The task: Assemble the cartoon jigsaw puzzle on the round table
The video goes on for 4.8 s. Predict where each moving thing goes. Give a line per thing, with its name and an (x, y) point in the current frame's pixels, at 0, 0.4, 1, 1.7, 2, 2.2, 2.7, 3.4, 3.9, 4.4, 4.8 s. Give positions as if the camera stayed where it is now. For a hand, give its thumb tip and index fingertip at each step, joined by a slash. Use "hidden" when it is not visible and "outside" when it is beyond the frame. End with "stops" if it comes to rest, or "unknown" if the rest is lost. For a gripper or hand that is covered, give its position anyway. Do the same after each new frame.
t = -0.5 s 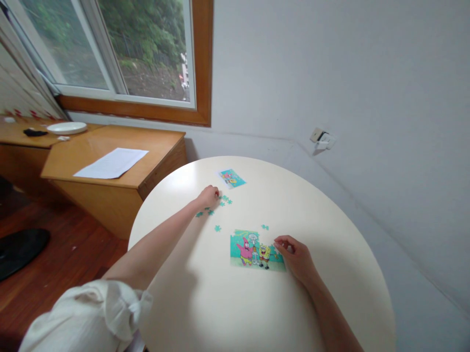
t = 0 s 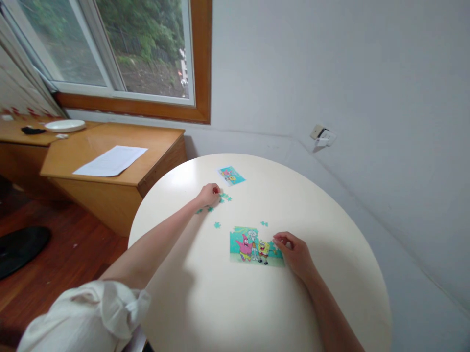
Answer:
turquoise corner puzzle piece: (221, 195) (230, 217) (233, 229) stops
left hand: (216, 196)/(220, 194) (225, 216)/(229, 217) (229, 227)/(232, 228) (229, 226)/(233, 227) (232, 227)/(235, 228) (231, 228)/(235, 230) (230, 228)/(233, 233) (225, 244)/(233, 236) (248, 252)/(256, 241) (239, 261)/(245, 245) (241, 254)/(244, 244)
right hand: (274, 239)/(274, 240) (274, 240)/(274, 240) (274, 240)/(273, 241) (274, 240)/(274, 241) (274, 241)/(274, 241) (274, 240)/(274, 241) (275, 239)/(274, 239) (275, 230)/(274, 226) (254, 207)/(251, 207) (232, 201)/(231, 198) (233, 202)/(231, 199)

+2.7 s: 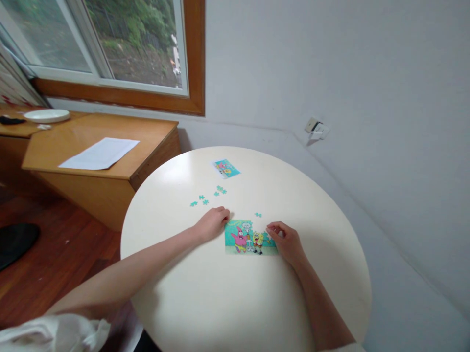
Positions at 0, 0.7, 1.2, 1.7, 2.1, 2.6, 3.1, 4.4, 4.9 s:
turquoise puzzle piece: (223, 192) (223, 192) (223, 192) (224, 190) (225, 191) (230, 191) (235, 192) (242, 217) (242, 222)
left hand: (224, 219)/(228, 224) (219, 235)/(227, 227) (242, 241)/(249, 232) (234, 250)/(239, 236) (235, 244)/(238, 234) (229, 232)/(235, 225) (213, 209)/(221, 207) (206, 201)/(212, 201) (206, 202)/(213, 202)
right hand: (268, 229)/(267, 229) (268, 221)/(267, 217) (248, 199)/(245, 199) (227, 193)/(225, 191) (227, 194)/(225, 191) (231, 194)/(227, 192) (235, 193)/(232, 192) (243, 216)/(242, 215) (243, 222)/(242, 224)

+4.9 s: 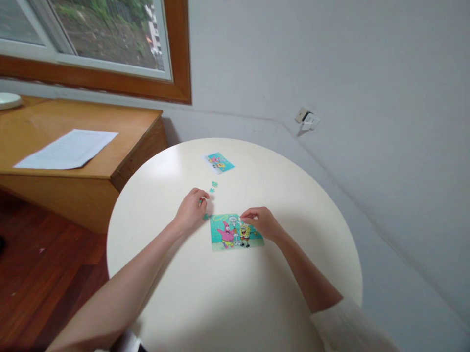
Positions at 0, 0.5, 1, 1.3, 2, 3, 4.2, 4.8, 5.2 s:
turquoise puzzle piece: (206, 217) (206, 217) (206, 217) (206, 217) (206, 216) (212, 208) (251, 215) stops
left hand: (202, 201)/(209, 200) (203, 201)/(210, 201) (203, 201)/(210, 200) (199, 198)/(204, 197) (205, 218)/(206, 213) (208, 211)/(215, 211) (228, 216)/(224, 219) (222, 220)/(224, 222) (224, 222)/(225, 224)
right hand: (242, 219)/(240, 220) (241, 220)/(240, 222) (241, 220)/(241, 222) (242, 221)/(241, 222) (241, 220)/(242, 224) (247, 215)/(246, 218) (252, 215)/(251, 214) (253, 220)/(248, 219) (250, 217)/(246, 216)

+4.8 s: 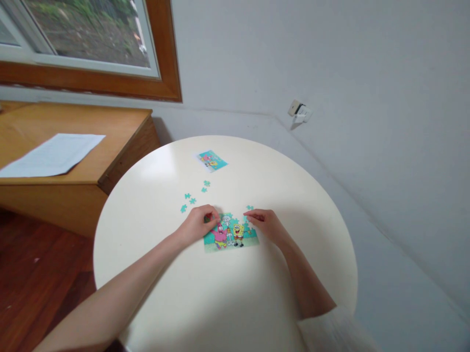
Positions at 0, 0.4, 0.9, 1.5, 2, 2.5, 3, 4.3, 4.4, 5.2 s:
left hand: (215, 220)/(217, 222) (217, 222)/(218, 224) (216, 224)/(218, 226) (216, 224)/(219, 226) (215, 224)/(218, 226) (216, 224)/(218, 227) (216, 224)/(219, 227) (218, 224)/(219, 227) (218, 224)/(220, 227) (197, 193)/(196, 195)

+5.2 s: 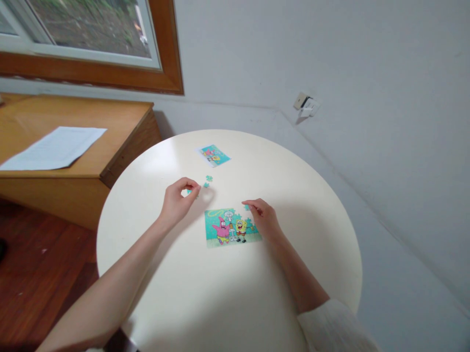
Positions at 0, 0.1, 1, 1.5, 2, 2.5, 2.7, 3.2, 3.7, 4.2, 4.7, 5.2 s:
green and turquoise puzzle piece: (209, 179) (209, 179) (209, 179) (209, 179) (209, 179) (209, 179) (209, 179) (209, 179) (209, 179) (209, 179) (211, 177) (219, 177)
left hand: (199, 188)/(198, 190) (199, 188)/(198, 190) (201, 190)/(199, 191) (201, 190)/(200, 192) (204, 192)/(203, 194) (211, 203)/(212, 206) (212, 206)/(214, 208) (211, 205)/(213, 207) (201, 194)/(200, 197) (205, 180)/(203, 179) (207, 180)/(207, 179) (212, 181)/(216, 181)
right hand: (251, 206)/(242, 205) (250, 206)/(242, 204) (250, 207)/(242, 206) (247, 208)/(244, 207) (250, 207)/(243, 206) (245, 205)/(240, 204) (246, 205)/(241, 204) (248, 208)/(245, 206) (247, 208)/(246, 209) (252, 204)/(251, 206) stops

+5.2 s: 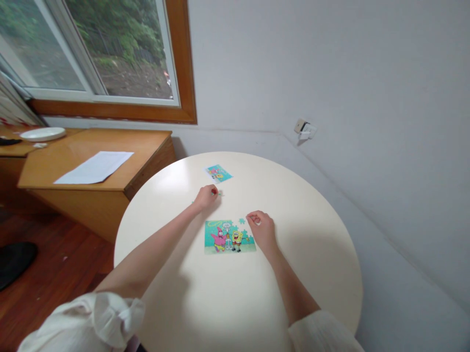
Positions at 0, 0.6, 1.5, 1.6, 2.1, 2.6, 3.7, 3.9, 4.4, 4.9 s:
green and turquoise puzzle piece: (220, 192) (237, 219) (234, 221) stops
left hand: (215, 195)/(218, 195) (234, 220)/(237, 221) (233, 221)/(235, 221) (233, 221)/(235, 221) (230, 219)/(231, 222) (206, 215)/(210, 216) (215, 233)/(220, 231) (214, 233)/(221, 231) (211, 227)/(218, 227) (190, 211)/(189, 210)
right hand: (249, 217)/(248, 219) (249, 217)/(248, 219) (249, 217)/(247, 219) (249, 217)/(247, 219) (243, 223)/(241, 220) (240, 223)/(239, 220) (240, 223)/(236, 226) (239, 223)/(235, 226) (246, 226)/(234, 225) (247, 220)/(240, 218)

